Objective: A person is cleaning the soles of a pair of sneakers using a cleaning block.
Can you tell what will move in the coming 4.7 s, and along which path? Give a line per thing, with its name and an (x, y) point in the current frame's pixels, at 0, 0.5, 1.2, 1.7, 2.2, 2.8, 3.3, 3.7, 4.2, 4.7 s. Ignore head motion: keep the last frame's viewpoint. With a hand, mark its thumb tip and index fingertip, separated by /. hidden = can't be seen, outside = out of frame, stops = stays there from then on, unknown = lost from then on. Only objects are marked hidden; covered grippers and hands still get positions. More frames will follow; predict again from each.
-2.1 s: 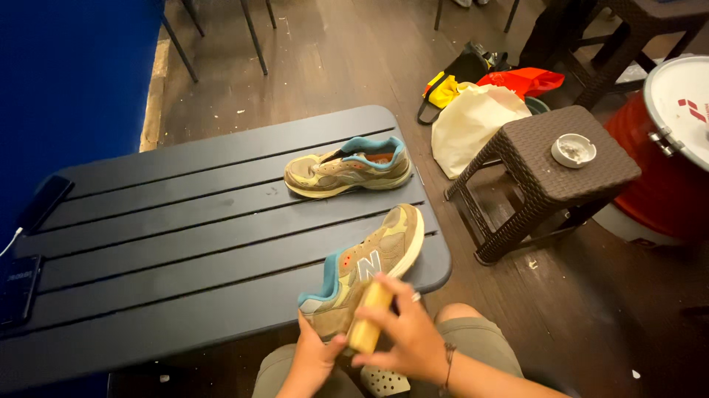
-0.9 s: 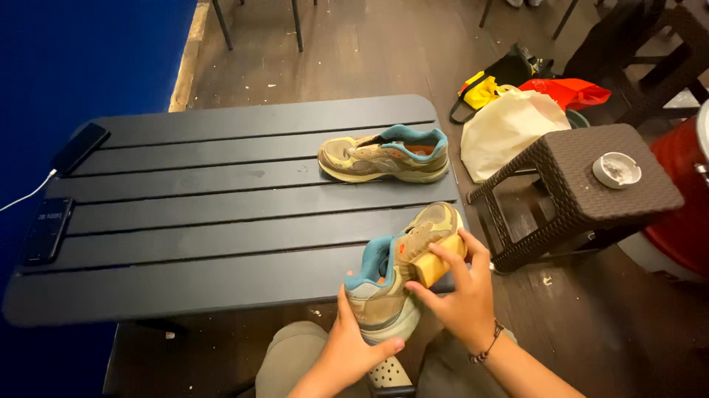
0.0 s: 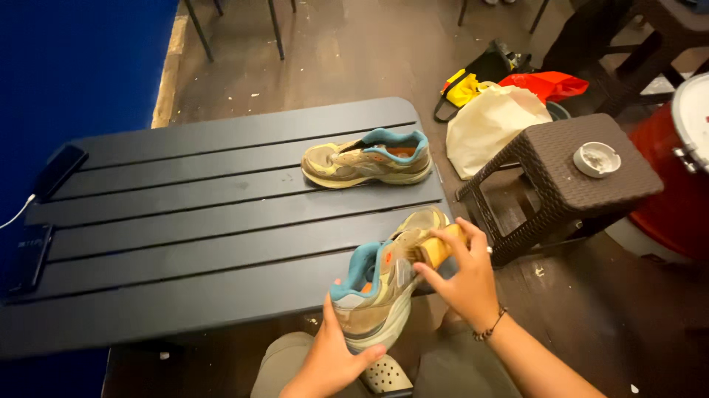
wooden block cleaning brush: (439, 247) (434, 260) (449, 247) (421, 278) (453, 245) (446, 241) (439, 238) (442, 231) (458, 222) (467, 230)
left hand: (383, 346)/(335, 281) (372, 351)/(344, 282) (373, 341)/(354, 283) (356, 342)/(361, 295) (367, 335)/(344, 280) (372, 355)/(350, 299) (376, 359)/(350, 305) stops
right hand: (417, 267)/(432, 234) (419, 273)/(429, 247) (432, 261)/(444, 234) (400, 301)/(411, 264) (431, 263)/(444, 238) (441, 254)/(448, 233) (441, 255)/(433, 221) (442, 250)/(442, 216) (457, 239)/(459, 206) (463, 243)/(472, 222)

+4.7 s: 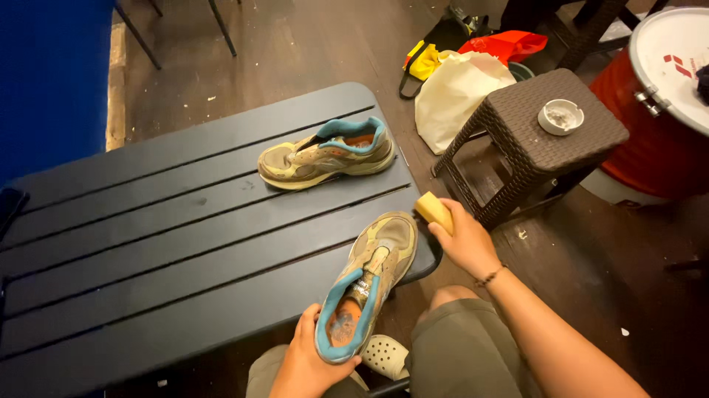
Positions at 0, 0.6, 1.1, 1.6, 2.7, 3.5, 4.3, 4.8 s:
tan sneaker with blue lining: (368, 284) (368, 283) (368, 284) (373, 285) (376, 300) (375, 290) (375, 295) (375, 289)
wooden block cleaning brush: (435, 213) (429, 225) (431, 220) (438, 209) (409, 232) (391, 257) (396, 240) (418, 219)
left hand: (360, 361)/(325, 307) (362, 360)/(325, 306) (360, 362)/(323, 306) (359, 363)/(331, 310) (369, 362)/(343, 323) (372, 366)/(337, 319) (364, 369)/(342, 322) (375, 366)/(341, 317)
right hand: (433, 227)/(440, 204) (424, 234)/(435, 218) (429, 225)/(439, 211) (437, 216)/(441, 195) (410, 246)/(408, 211) (396, 273)/(386, 238) (397, 254)/(399, 222) (420, 232)/(423, 200)

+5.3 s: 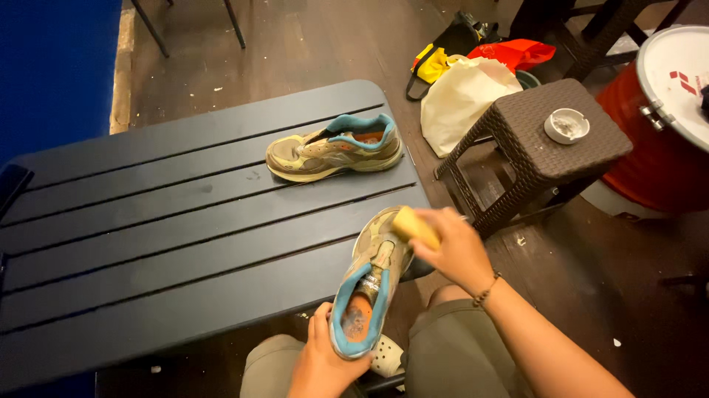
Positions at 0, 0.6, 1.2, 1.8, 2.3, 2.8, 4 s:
tan sneaker with blue lining: (371, 281) (357, 275) (357, 277) (368, 265) (357, 277) (354, 271) (347, 261)
wooden block cleaning brush: (415, 228) (412, 229) (407, 233) (369, 294) (380, 271) (393, 253) (368, 283)
left hand: (371, 359)/(336, 309) (342, 327)/(321, 305) (346, 328)/(325, 305) (349, 335)/(323, 307) (353, 331)/(328, 304) (334, 318)/(327, 306) (318, 310)/(326, 302)
right hand: (414, 244)/(416, 213) (410, 243)/(416, 214) (403, 246)/(416, 216) (366, 315)/(368, 276) (374, 289)/(385, 254) (386, 270)/(397, 240) (365, 299)/(373, 264)

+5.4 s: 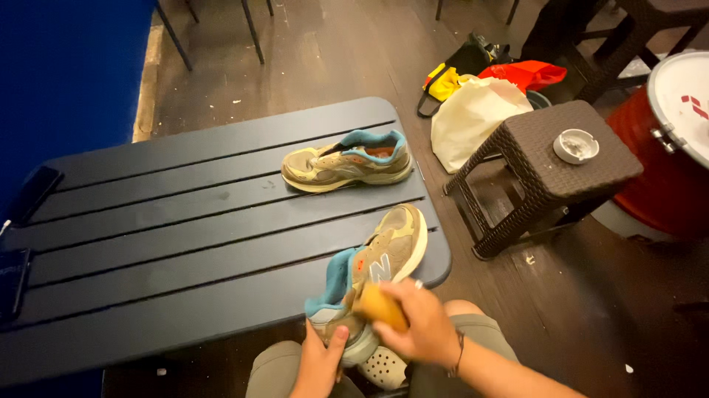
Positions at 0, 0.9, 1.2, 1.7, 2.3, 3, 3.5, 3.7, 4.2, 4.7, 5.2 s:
tan sneaker with blue lining: (370, 274) (370, 277) (368, 279) (356, 283) (364, 298) (356, 297) (342, 288) (335, 289) (347, 287) stops
wooden block cleaning brush: (380, 306) (371, 321) (430, 230) (395, 273) (436, 232) (426, 236) (422, 233) (371, 291) (412, 238) (430, 232) (427, 234)
left hand: (343, 326)/(328, 306) (332, 328)/(331, 300) (334, 324)/(334, 309) (310, 311)/(299, 302) (330, 327)/(312, 292) (316, 314)/(280, 300) (316, 316)/(282, 294) (320, 319)/(283, 299) (330, 325)/(288, 300) stops
right hand: (375, 324)/(382, 287) (368, 342)/(373, 301) (422, 244)/(442, 215) (390, 286)/(402, 254) (438, 237)/(446, 214) (434, 237)/(435, 221) (416, 244)/(427, 228) (365, 311)/(370, 269) (406, 252)/(419, 224) (422, 242)/(437, 219) (425, 245)/(434, 222)

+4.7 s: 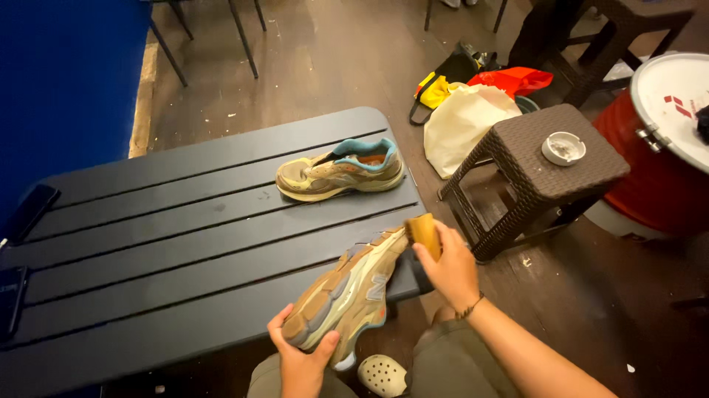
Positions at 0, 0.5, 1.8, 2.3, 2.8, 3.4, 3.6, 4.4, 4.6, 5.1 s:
wooden block cleaning brush: (424, 237) (422, 238) (396, 256) (418, 240) (418, 241) (377, 293) (359, 323) (339, 364) (388, 271) (341, 351)
left hand: (335, 334)/(290, 308) (332, 333)/(291, 309) (343, 338)/(298, 304) (338, 333)/(296, 303) (349, 339)/(302, 303) (368, 354)/(304, 314) (367, 351)/(304, 314) (363, 360)/(308, 319) (371, 357)/(313, 316) (364, 354)/(307, 315)
right hand: (417, 246)/(431, 224) (420, 249)/(428, 227) (395, 273)/(401, 240) (415, 244)/(422, 227) (413, 251)/(426, 227) (375, 309)/(379, 268) (368, 337)/(361, 304) (355, 381)/(336, 347) (390, 286)/(390, 251) (351, 364)/(340, 335)

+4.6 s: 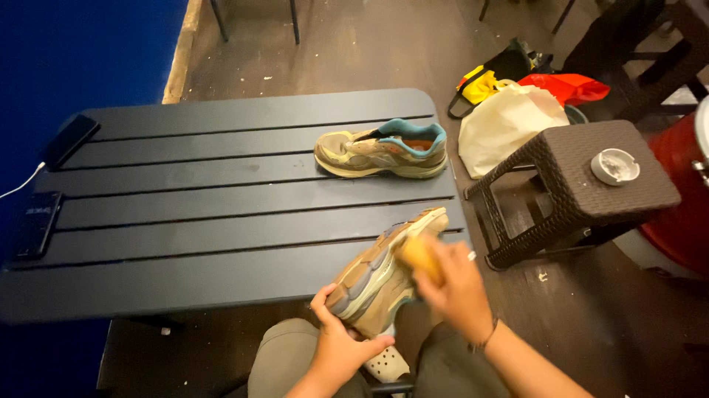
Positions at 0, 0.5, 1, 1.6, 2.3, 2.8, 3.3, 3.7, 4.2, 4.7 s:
wooden block cleaning brush: (420, 258) (366, 327) (441, 238) (415, 279) (401, 313) (398, 297) (380, 326) (386, 332) (385, 332) (401, 332)
left hand: (390, 338)/(336, 288) (382, 334)/(330, 286) (391, 338)/(340, 287) (385, 332)/(333, 286) (364, 325)/(333, 279) (355, 329)/(335, 273) (356, 325)/(338, 275) (360, 318)/(338, 276) (351, 325)/(336, 278) (356, 309)/(333, 274)
right hand: (419, 273)/(426, 237) (374, 341)/(368, 311) (436, 252)/(450, 223) (410, 295)/(416, 257) (402, 326)/(397, 292) (397, 316)/(396, 279) (388, 345)/(374, 314) (387, 352)/(376, 313) (393, 346)/(376, 317) (404, 355)/(385, 314)

